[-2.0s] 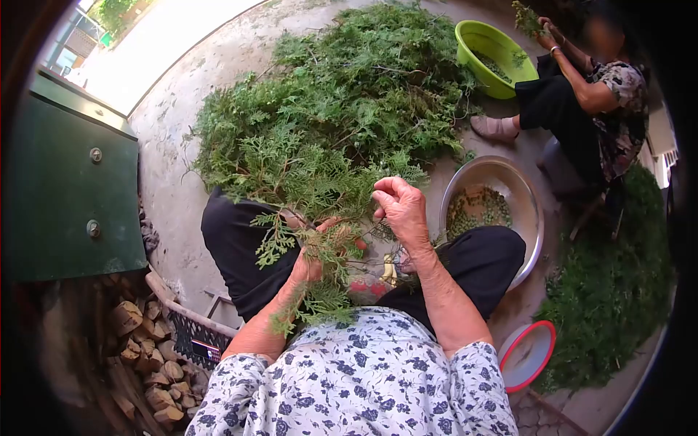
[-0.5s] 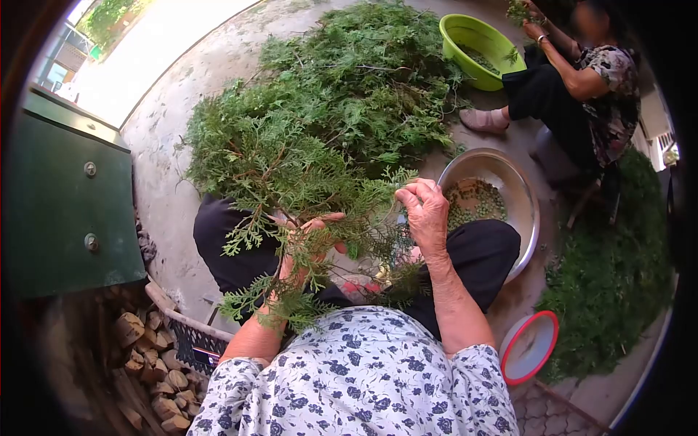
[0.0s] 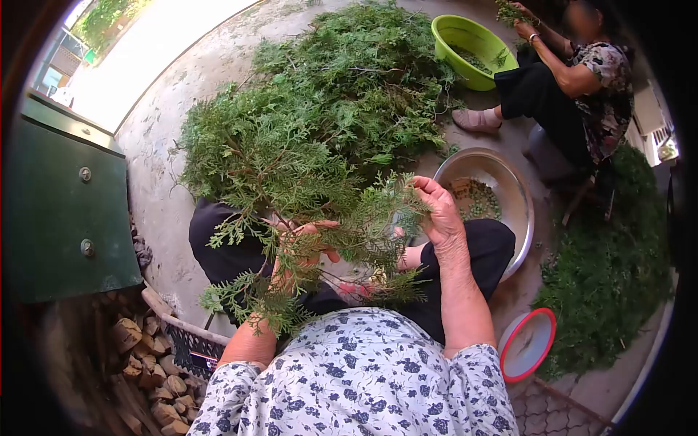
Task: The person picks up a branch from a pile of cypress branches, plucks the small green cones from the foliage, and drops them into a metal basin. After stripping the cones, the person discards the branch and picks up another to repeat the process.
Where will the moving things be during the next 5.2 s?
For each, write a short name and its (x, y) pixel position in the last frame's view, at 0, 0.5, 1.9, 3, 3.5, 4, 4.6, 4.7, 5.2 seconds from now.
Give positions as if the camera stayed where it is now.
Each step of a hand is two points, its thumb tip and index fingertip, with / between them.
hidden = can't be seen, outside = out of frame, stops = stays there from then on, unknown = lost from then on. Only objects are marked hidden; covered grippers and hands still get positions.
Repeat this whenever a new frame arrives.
large cypress branch: (311, 223) (314, 229) (314, 219) (288, 186) (295, 173) (283, 176) (302, 163) (330, 135) (364, 261)
left hand: (305, 225)/(331, 221) (320, 231)/(339, 227) (312, 229)/(327, 235) (254, 188)/(287, 187) (268, 187)/(298, 179) (269, 186)/(300, 176) (290, 204)/(305, 186) (293, 226)/(298, 208) (224, 108)/(230, 111)
right hand: (415, 191)/(411, 178) (405, 207)/(396, 191) (429, 185)/(423, 180) (516, 206)/(518, 194) (444, 201)/(440, 197) (336, 215)/(334, 213) (349, 179)/(344, 178) (366, 156)/(362, 156) (391, 231)/(392, 225)

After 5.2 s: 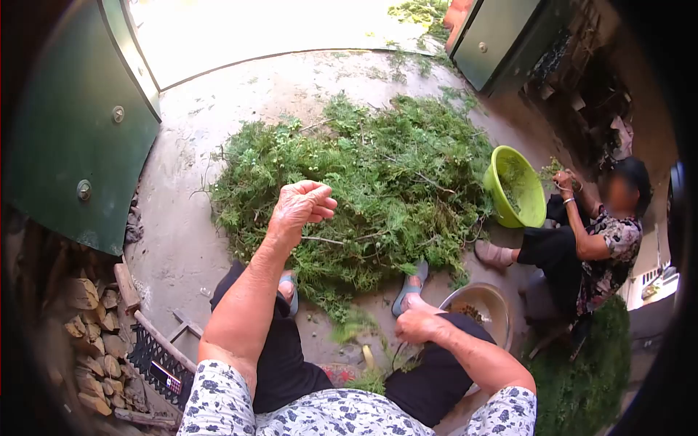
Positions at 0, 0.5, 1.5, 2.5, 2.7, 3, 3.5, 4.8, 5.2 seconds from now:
small cypress branch: hidden hidden hidden (397, 197) (425, 192) (449, 204) (422, 173) (431, 185) (431, 180)
handful of small green cones: hidden hidden hidden hidden hidden hidden (434, 182) (446, 205) (457, 206)
left hand: (328, 186)/(330, 190) (315, 157)/(318, 156) (297, 154)/(302, 154) (349, 186)/(352, 187) (406, 225)/(418, 246) (425, 210)/(428, 210) (432, 186)/(420, 166) (441, 202)/(432, 186) (449, 206)/(439, 187)
right hand: (399, 338)/(401, 333) (423, 97)/(425, 87) (394, 268)/(393, 268) (434, 190)/(434, 185) (460, 204)/(460, 199) (455, 235)/(455, 230) (469, 206)/(468, 202) (445, 210)/(447, 200) (459, 205)/(458, 201)

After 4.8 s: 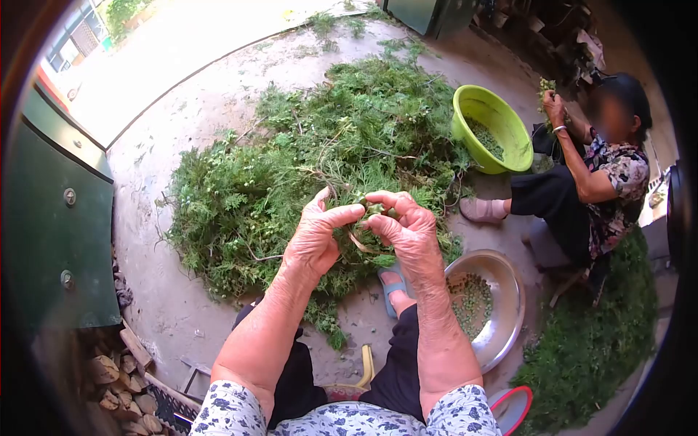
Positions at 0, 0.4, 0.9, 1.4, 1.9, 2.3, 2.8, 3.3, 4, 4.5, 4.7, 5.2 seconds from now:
small cypress branch: (344, 187) (339, 183) (343, 187) (344, 187) (366, 185) (352, 183) (349, 187) (353, 199) (369, 206) (361, 202) (357, 201) (335, 178)
handful of small green cones: (373, 209) (387, 207) (422, 203) (426, 206) (429, 209) (432, 211) (444, 216) (455, 221) hidden hidden hidden hidden
left hand: (362, 208)/(351, 184) (373, 213)/(358, 186) (366, 217)/(355, 197) (372, 222)/(359, 194) (381, 223)/(364, 194) (372, 224)/(360, 189) (371, 225)/(349, 188) (362, 221)/(339, 189) (337, 198)/(340, 193) (338, 204)/(334, 200) (337, 203)/(329, 196) (360, 221)/(359, 206)
right hand: (369, 220)/(371, 202) (387, 207)/(389, 198) (433, 187)/(430, 183) (393, 212)/(389, 190) (391, 209)/(398, 202) (446, 196)/(439, 188) (378, 223)/(373, 207) (461, 211)/(456, 201) (489, 285)/(486, 280) (390, 231)/(382, 213) (417, 204)/(407, 200) (398, 201)/(398, 195)

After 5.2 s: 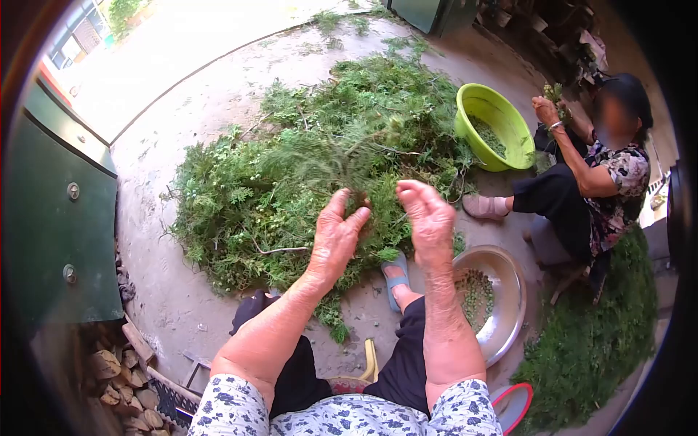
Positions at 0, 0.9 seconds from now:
small cypress branch: (344, 169) (381, 175)
left hand: (368, 211)/(367, 196) (350, 191)/(343, 170)
right hand: (405, 191)/(404, 185) (389, 204)/(383, 201)

